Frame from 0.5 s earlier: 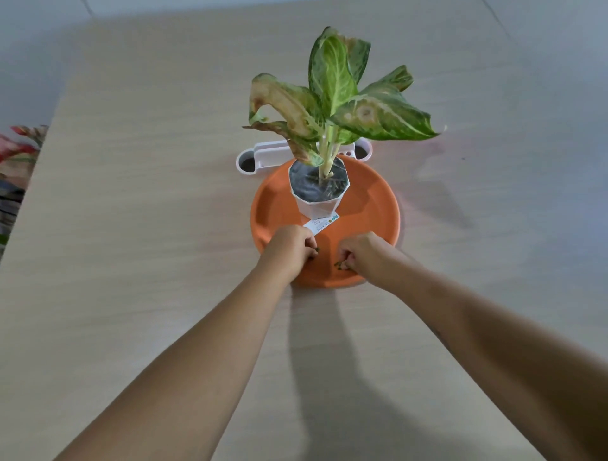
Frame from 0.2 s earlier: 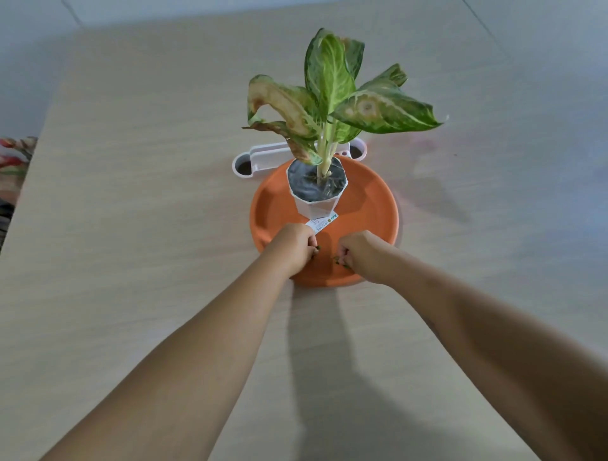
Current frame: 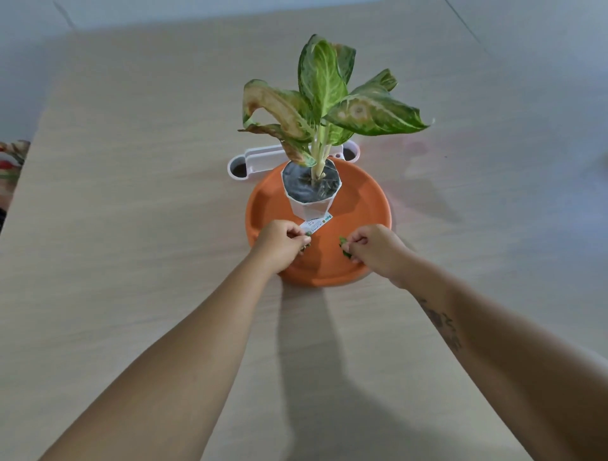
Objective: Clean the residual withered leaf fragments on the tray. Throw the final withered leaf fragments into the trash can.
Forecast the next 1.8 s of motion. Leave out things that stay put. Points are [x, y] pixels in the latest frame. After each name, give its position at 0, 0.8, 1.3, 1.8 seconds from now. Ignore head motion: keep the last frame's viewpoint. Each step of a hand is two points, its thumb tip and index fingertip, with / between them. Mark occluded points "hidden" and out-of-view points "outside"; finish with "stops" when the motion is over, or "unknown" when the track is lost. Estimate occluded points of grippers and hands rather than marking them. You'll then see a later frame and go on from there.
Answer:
small green leaf fragments: [305, 244] [493, 301] outside outside
small green leaf fragments: [344, 247] [554, 308] outside outside
left hand: [308, 237]/[306, 240] [498, 299]/[495, 296] outside outside
right hand: [345, 246]/[344, 250] [554, 304]/[550, 305] outside outside

